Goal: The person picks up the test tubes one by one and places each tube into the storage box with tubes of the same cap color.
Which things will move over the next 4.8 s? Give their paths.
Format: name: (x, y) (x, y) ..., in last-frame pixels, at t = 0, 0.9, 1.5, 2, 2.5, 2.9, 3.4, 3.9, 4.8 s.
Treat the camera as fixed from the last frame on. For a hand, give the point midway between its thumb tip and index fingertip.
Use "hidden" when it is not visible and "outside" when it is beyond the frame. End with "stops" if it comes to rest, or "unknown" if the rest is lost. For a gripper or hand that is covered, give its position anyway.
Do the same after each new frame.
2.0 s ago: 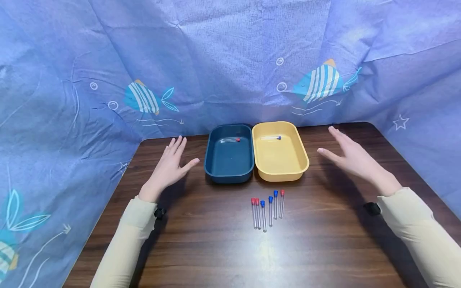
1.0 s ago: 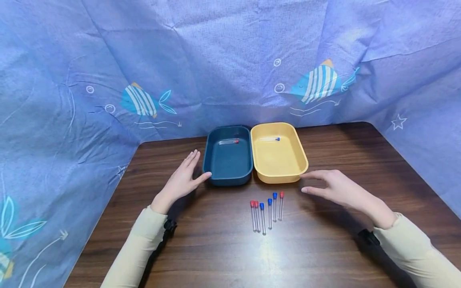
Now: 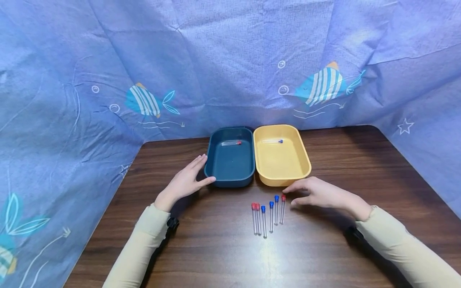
clear test tube with red cap: (283, 209) (283, 209) (284, 212) (284, 212) (286, 213) (284, 213) (280, 210) (277, 203) (269, 153)
right hand: (288, 201) (286, 206) (289, 206) (289, 206) (292, 207) (292, 208) (290, 209) (289, 204) (281, 154)

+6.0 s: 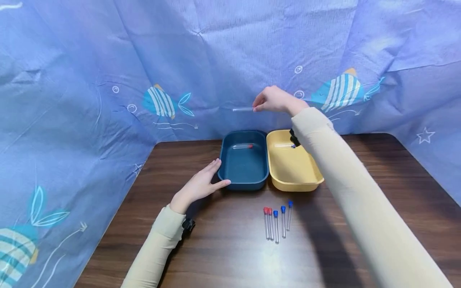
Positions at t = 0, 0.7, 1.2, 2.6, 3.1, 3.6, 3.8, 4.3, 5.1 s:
clear test tube with red cap: (245, 109) (241, 135) (239, 146) (241, 147) stops
right hand: (255, 107) (249, 129) (245, 137) (249, 142) (251, 141) (252, 143) (251, 143) (251, 126) (269, 109)

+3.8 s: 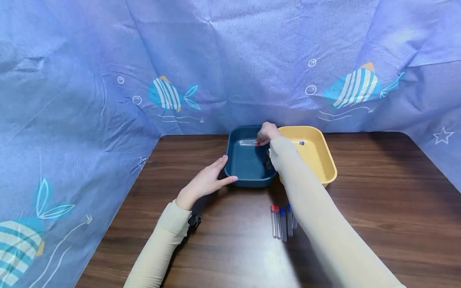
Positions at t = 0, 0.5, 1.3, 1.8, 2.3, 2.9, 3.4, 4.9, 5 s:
right hand: (258, 139) (259, 122) (280, 104) (286, 116) (285, 152) (272, 192) (268, 215) (273, 212) (273, 213)

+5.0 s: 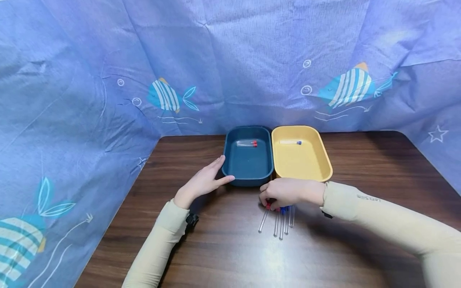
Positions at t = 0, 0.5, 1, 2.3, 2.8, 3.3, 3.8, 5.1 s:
clear test tube with red cap: (264, 218) (256, 214) (253, 213) (254, 195) (259, 169) (254, 150) (249, 128) (240, 126)
right hand: (269, 211) (265, 211) (262, 210) (266, 191) (272, 167) (267, 147) (264, 125) (249, 119)

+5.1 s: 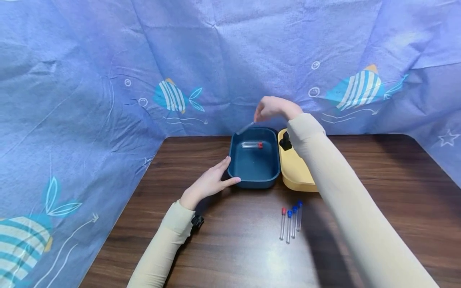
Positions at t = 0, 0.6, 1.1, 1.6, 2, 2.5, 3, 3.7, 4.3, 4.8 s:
clear test tube with red cap: (246, 127) (247, 142) (250, 144) (249, 149) stops
right hand: (256, 120) (256, 134) (256, 138) (256, 142) (256, 147) (257, 149) (258, 148) (259, 148) (259, 141) (270, 131)

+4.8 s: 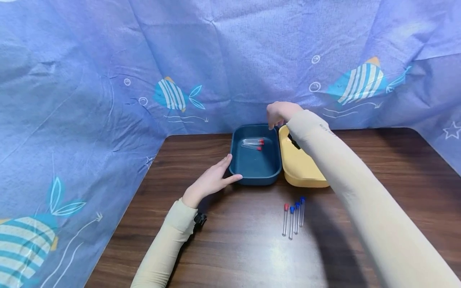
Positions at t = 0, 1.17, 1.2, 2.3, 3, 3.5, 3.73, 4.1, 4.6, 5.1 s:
right hand: (271, 128) (264, 143) (264, 143) (264, 172) (267, 195) (279, 206) (282, 205) (283, 207) (282, 207) (281, 212)

